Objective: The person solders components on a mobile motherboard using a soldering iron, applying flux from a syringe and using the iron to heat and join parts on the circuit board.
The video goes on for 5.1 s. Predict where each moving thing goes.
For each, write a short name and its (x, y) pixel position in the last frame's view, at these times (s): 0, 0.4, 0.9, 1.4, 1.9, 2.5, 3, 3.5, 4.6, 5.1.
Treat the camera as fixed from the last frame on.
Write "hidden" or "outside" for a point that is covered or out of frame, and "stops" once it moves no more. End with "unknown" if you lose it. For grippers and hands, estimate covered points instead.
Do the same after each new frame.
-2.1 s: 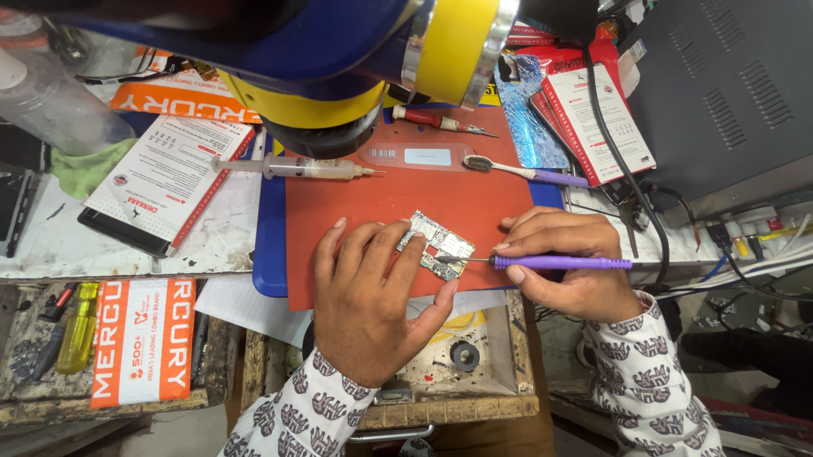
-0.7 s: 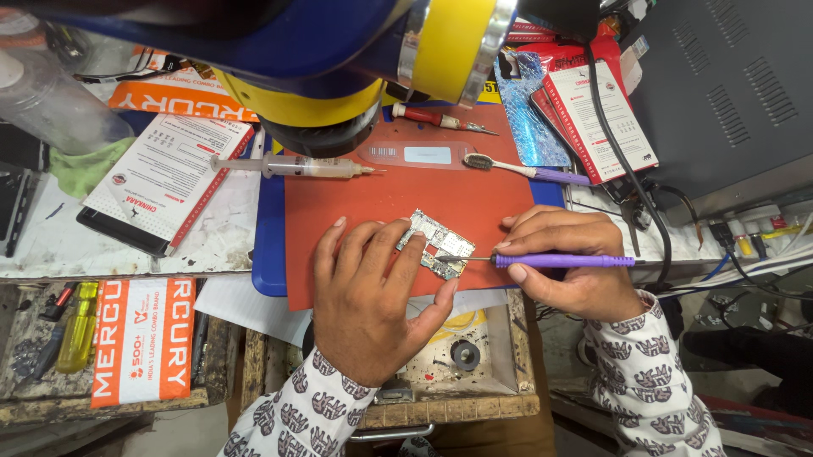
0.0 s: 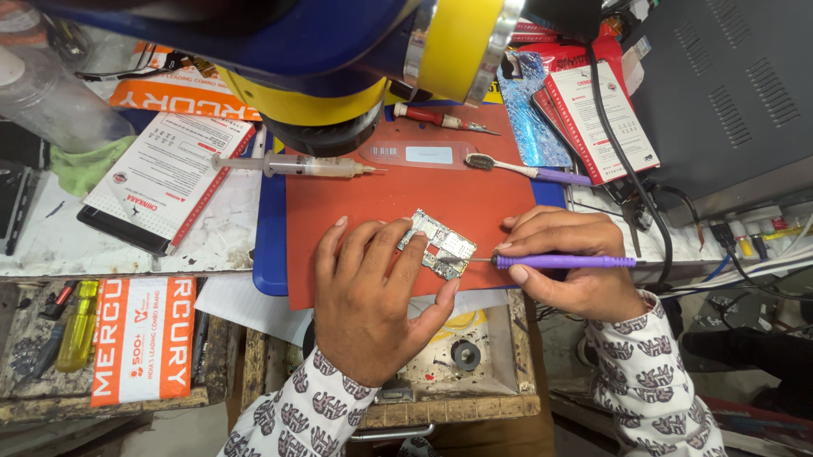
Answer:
small phone motherboard: (438, 245) (438, 245) (438, 245) (437, 246) (438, 245) (438, 245) (438, 246) (438, 244) (438, 245) (429, 259)

